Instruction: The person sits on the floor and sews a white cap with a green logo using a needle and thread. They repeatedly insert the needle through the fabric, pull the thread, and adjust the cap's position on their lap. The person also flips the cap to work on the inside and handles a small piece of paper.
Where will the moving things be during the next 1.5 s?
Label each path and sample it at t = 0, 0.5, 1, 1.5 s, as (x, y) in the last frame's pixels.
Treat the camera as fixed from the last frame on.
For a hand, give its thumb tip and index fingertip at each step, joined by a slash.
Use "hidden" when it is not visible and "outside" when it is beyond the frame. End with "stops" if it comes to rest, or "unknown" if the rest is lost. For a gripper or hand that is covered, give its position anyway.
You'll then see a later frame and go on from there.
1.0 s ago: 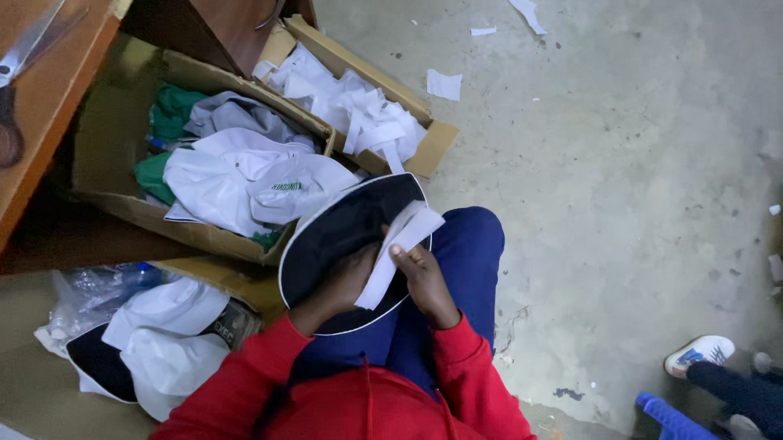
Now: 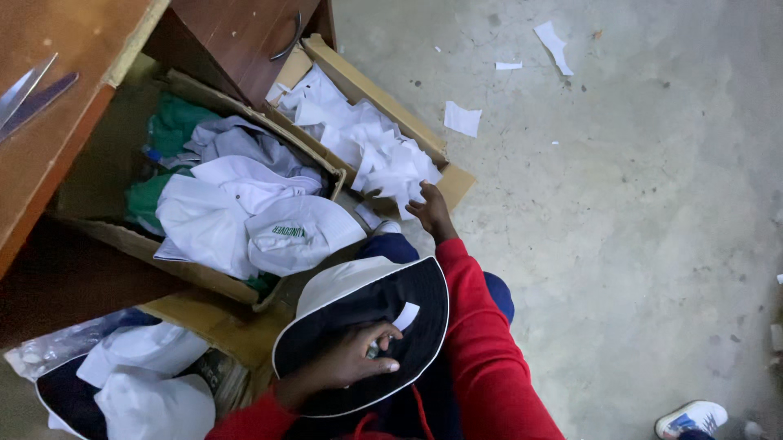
white bucket hat with dark lining: (361, 332) (357, 301) (370, 287) (367, 290)
small thread snips: (372, 350) (379, 329) (352, 312) hidden
left hand: (395, 377)/(399, 353) (376, 338)/(389, 338) (361, 324)/(351, 321) (354, 320)/(350, 323)
right hand: (421, 183)/(415, 182) (410, 286)/(405, 283) (386, 325)/(377, 301) (353, 328)/(348, 308)

